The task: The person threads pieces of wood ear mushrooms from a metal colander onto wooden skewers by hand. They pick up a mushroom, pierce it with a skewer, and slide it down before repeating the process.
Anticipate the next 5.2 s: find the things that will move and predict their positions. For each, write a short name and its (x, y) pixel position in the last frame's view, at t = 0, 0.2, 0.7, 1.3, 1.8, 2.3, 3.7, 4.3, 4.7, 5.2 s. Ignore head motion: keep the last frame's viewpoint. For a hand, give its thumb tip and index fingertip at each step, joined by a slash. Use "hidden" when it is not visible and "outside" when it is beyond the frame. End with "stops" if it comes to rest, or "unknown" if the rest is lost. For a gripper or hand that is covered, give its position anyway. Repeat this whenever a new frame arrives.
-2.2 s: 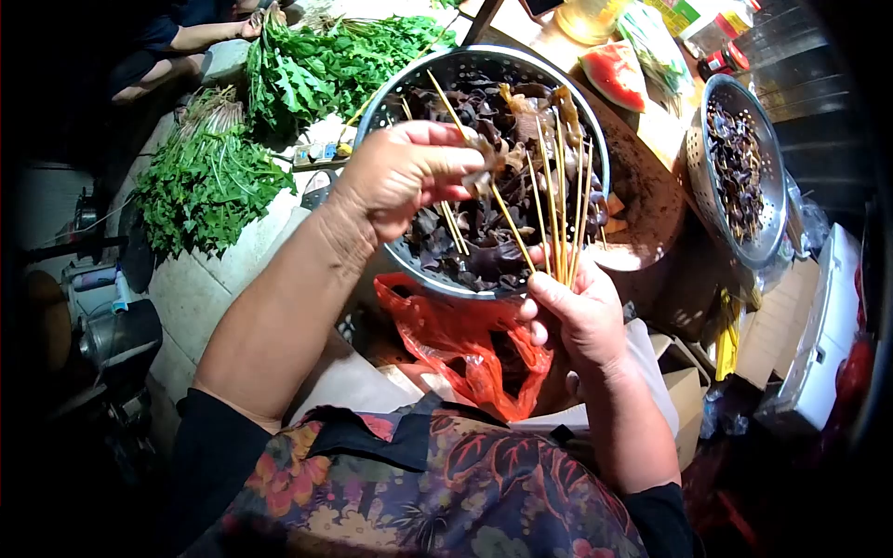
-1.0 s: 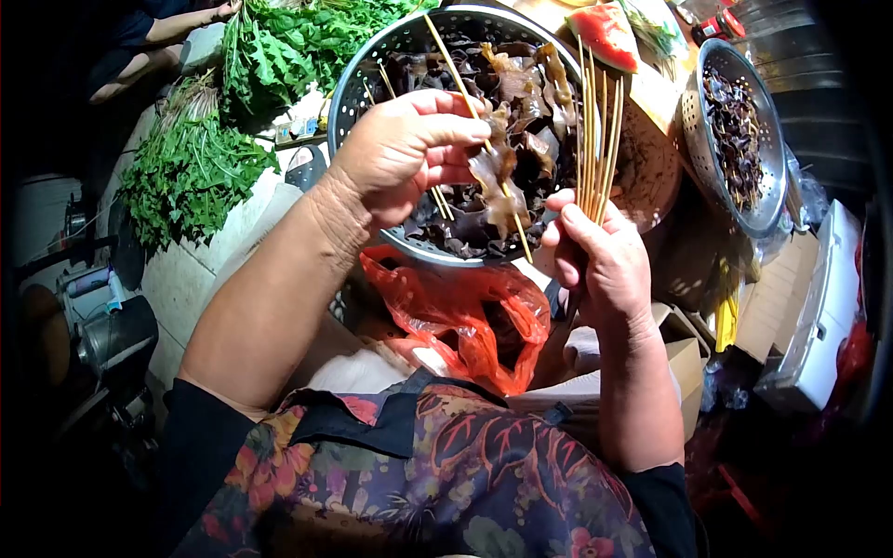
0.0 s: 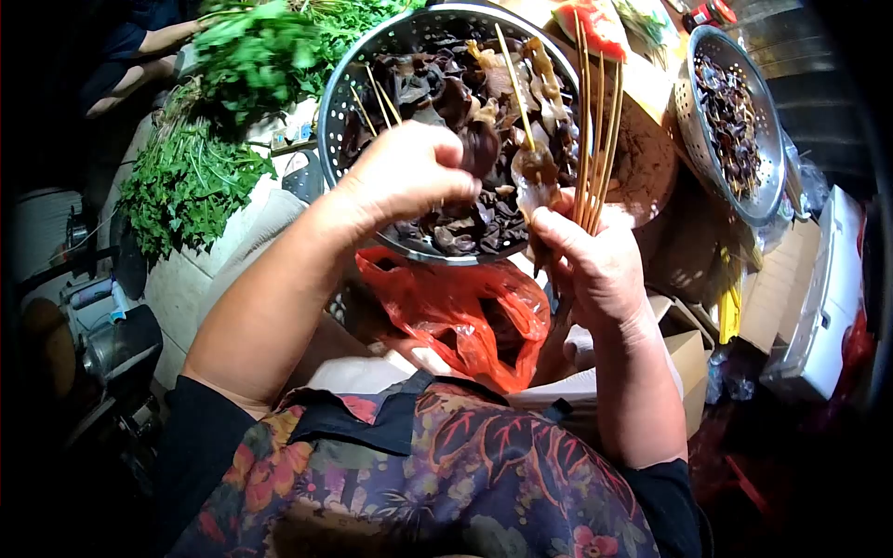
bundle of wooden skewers: (594, 181) (568, 188) (568, 190) (566, 193) (568, 191) (561, 198) (568, 195) (575, 193) (580, 189) (573, 196)
single wooden skewer: (532, 145) (495, 158) (475, 177) (468, 179) (474, 177) (463, 183) (466, 179) (470, 172) (479, 168) (467, 178)
amber wood ear mushroom piece: (536, 179) (507, 197) (495, 213) (489, 217) (494, 217) (487, 224) (487, 219) (493, 213) (499, 205) (492, 218)
large dark wood ear mushroom piece: (474, 146) (424, 71) (394, 57) (384, 51) (403, 53) (386, 67) (416, 96) (424, 91) (444, 108) (427, 112)
left hand: (470, 186)/(458, 182) (440, 87)/(440, 94) (406, 75)/(407, 57) (405, 88)/(393, 44) (425, 99)/(404, 45) (395, 74)/(412, 68) (391, 71)/(398, 69) (413, 83)/(418, 69) (435, 97)/(447, 82) (403, 71)/(411, 68)
right hand: (545, 215)/(543, 222) (520, 230)/(516, 227) (512, 248)/(508, 243) (508, 248)/(501, 242) (511, 251)/(509, 242) (505, 259)/(498, 248) (507, 257)/(500, 246) (513, 249)/(512, 241) (519, 245)/(514, 237) (517, 258)/(509, 246)

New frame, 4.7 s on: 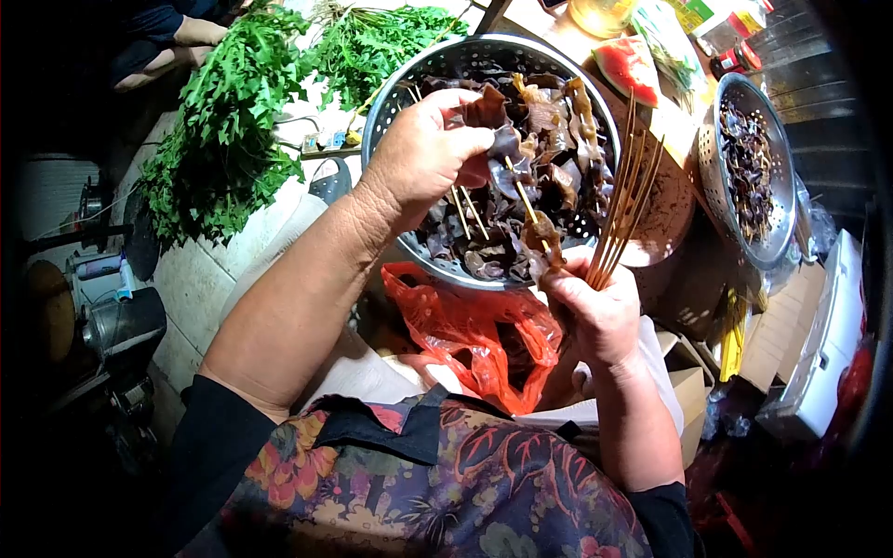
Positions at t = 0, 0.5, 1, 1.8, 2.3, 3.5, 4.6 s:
bundle of wooden skewers: (615, 232) (608, 238) (609, 236) (618, 226) (615, 227) (622, 219) (670, 229)
single wooden skewer: (526, 204) (513, 211) (518, 208) (536, 209) (526, 208) (539, 208) (599, 191)
amber wood ear mushroom piece: (541, 240) (532, 251) (535, 249) (545, 246) (539, 245) (550, 242) (604, 225)
large dark wood ear mushroom piece: (500, 142) (483, 144) (497, 147) (517, 155) (509, 154) (515, 147) (589, 144)
left hand: (493, 131)/(503, 118) (464, 101)/(472, 99) (474, 108)/(488, 117) (521, 192)/(525, 193) (480, 119)/(500, 122) (529, 185)/(533, 186) (505, 241)/(504, 231)
right hand: (557, 279)/(551, 270) (553, 289)/(546, 278) (552, 287)/(546, 276) (556, 273)/(551, 269) (551, 274)/(548, 270) (561, 265)/(558, 266) (610, 254)/(605, 258)

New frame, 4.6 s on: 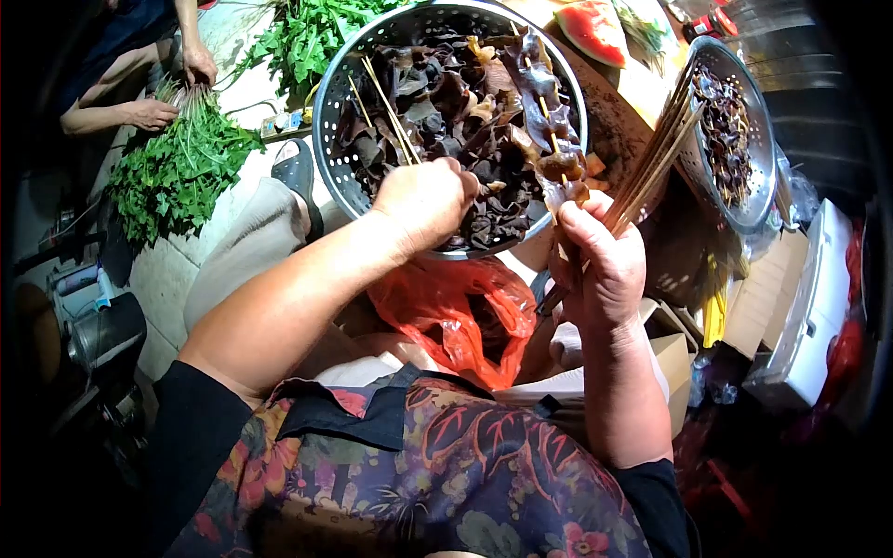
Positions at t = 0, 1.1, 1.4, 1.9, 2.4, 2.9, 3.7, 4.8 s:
bundle of wooden skewers: (639, 181) (608, 179) (621, 169) (595, 135) (565, 153) (521, 179) stops
single wooden skewer: (553, 139) (513, 158) (528, 138) (553, 108) (552, 118) stops
amber wood ear mushroom piece: (562, 177) (530, 198) (545, 186) (564, 143) (565, 148) (567, 155) stops
large dark wood ear mushroom piece: (539, 91) (488, 109) (511, 98) (542, 79) (541, 82) stops
dark wood ear mushroom piece: hidden (428, 67) (436, 72) (461, 86) (445, 84) (409, 51) (427, 56) (425, 70)
left hand: (464, 207)/(464, 197) (418, 75)/(427, 74) (414, 71)/(426, 65) (449, 94)/(453, 84) (442, 91)/(445, 72) (411, 71)/(406, 45) (422, 74)/(425, 48) (422, 72)/(417, 50)
right hand: (573, 211)/(568, 216) (546, 228)/(542, 222) (555, 212)/(559, 220) (569, 154)/(573, 155) (551, 196)/(531, 198) (504, 223)/(491, 208) (504, 225)/(494, 206) (506, 231)/(494, 213)

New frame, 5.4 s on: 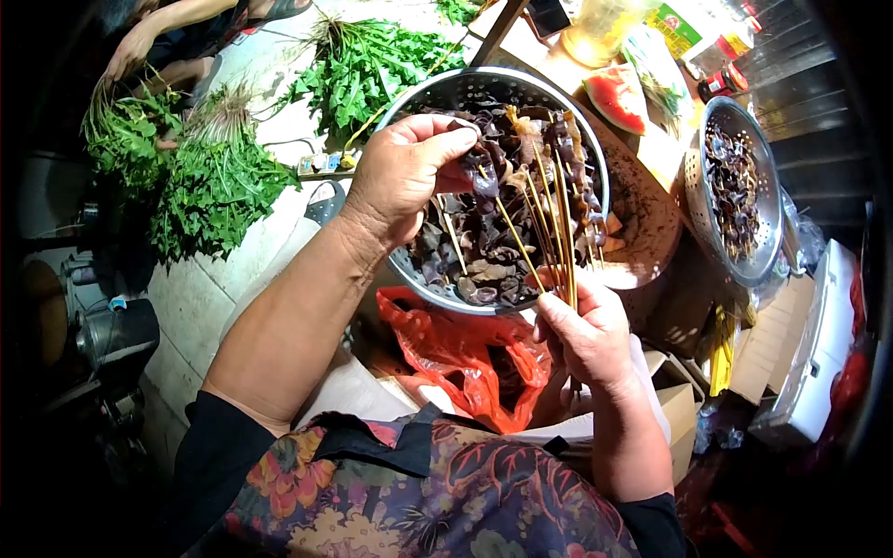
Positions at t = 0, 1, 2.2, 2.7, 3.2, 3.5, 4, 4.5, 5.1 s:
bundle of wooden skewers: (561, 258) (570, 239) (564, 237) (572, 249) (566, 233) (592, 246) (608, 238) stops
single wooden skewer: (518, 240) (523, 240) (501, 216) (501, 189) (510, 195) (532, 195) (555, 192) (544, 189) (546, 184)
dark wood ear mushroom piece: (479, 167) (489, 186) (460, 149) (511, 219) (532, 265) (555, 255) (571, 258) stops
left hand: (471, 132)/(479, 135) (489, 151)/(479, 149) (448, 118)/(445, 114) (512, 193)/(513, 196) (543, 248)/(534, 244) (498, 179)/(495, 185) (480, 238)/(466, 219) (476, 233)/(472, 219) (475, 243)/(483, 232)
right hand: (546, 298)/(535, 277) (546, 302)/(540, 283) (543, 292)/(536, 298) (539, 291)/(545, 257) (540, 282)/(535, 259) (569, 275)/(564, 267) (581, 272)/(577, 256) stops

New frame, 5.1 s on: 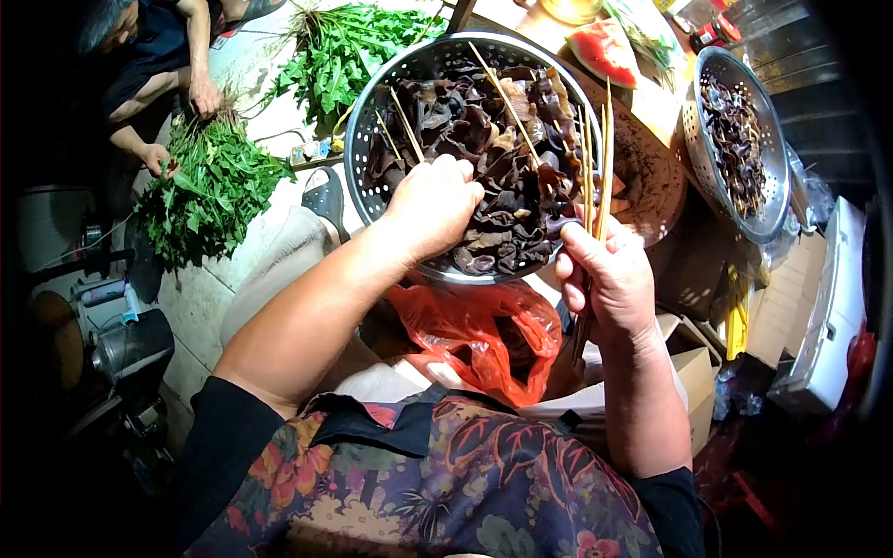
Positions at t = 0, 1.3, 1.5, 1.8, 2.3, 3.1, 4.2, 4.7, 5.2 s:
bundle of wooden skewers: (597, 188) (576, 213) (575, 217) (576, 217) (571, 227) (565, 230) (571, 232) (568, 234) (574, 224)
single wooden skewer: (526, 139) (481, 168) (481, 170) (485, 167) (477, 177) (477, 181) (480, 185) (479, 191) (496, 180)
dark wood ear mushroom piece: (557, 209) (530, 237) (528, 239) (531, 237) (526, 243) (520, 246) (525, 252) (524, 255) (532, 240)
dark wood ear mushroom piece: hidden (401, 65) (401, 61) (416, 71) (398, 78) (415, 87) (422, 105) (420, 117) (480, 151)
left hand: (464, 210)/(472, 198) (402, 81)/(405, 72) (410, 85)/(411, 73) (429, 96)/(428, 80) (386, 82)/(406, 83) (403, 91)/(423, 94) (401, 82)/(396, 73) (396, 92)/(408, 83) (453, 118)/(471, 114)
right hand: (570, 227)/(568, 212) (549, 259)/(544, 245) (545, 261)/(542, 248) (546, 261)/(543, 244) (540, 271)/(536, 248) (531, 279)/(527, 254) (541, 280)/(536, 255) (539, 284)/(536, 258) (544, 268)/(542, 247)

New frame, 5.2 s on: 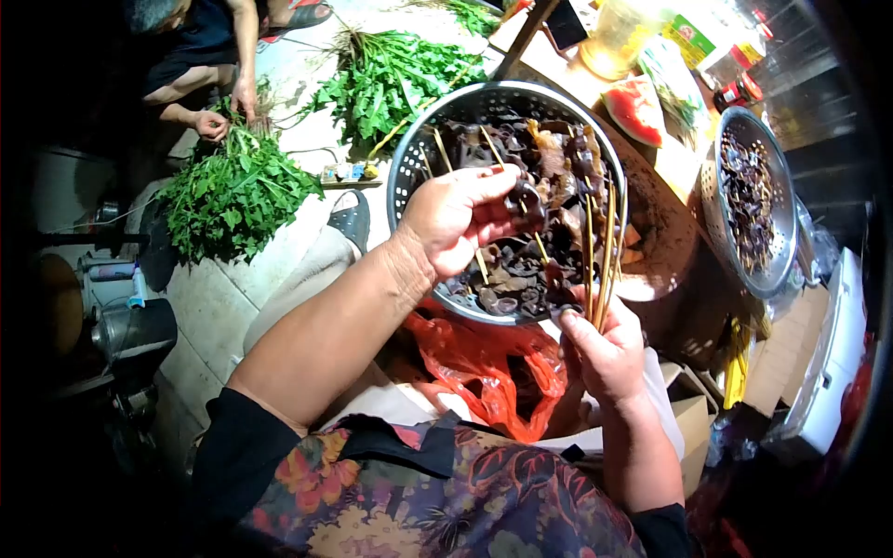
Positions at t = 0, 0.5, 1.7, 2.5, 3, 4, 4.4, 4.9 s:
bundle of wooden skewers: (600, 279) (597, 271) (647, 268) (608, 278) stops
single wooden skewer: (534, 233) (537, 221) (607, 227) (535, 241) stops
dark wood ear mushroom piece: (561, 290) (561, 290) (609, 294) (565, 306) stops
dark wood ear mushroom piece: (525, 205) (550, 242) (611, 257) (553, 283) stops
reddish-brown wood ear mushroom piece: hidden hidden (534, 234) (478, 142) (513, 160) (509, 165) (518, 177) (513, 184)
left hand: (505, 172)/(520, 170) (534, 212)/(543, 210) (520, 218)/(527, 219) (487, 154)/(478, 116) (512, 174)/(523, 139) (499, 162)/(496, 144) (513, 173)/(517, 144) (498, 157)/(506, 153)
right hand: (570, 317)/(569, 297) (571, 306)/(565, 303) (613, 298)/(600, 282) (568, 324)/(564, 308) (573, 320)/(565, 306) (562, 317)/(558, 298) (566, 323)/(563, 307) (566, 324)/(561, 306)

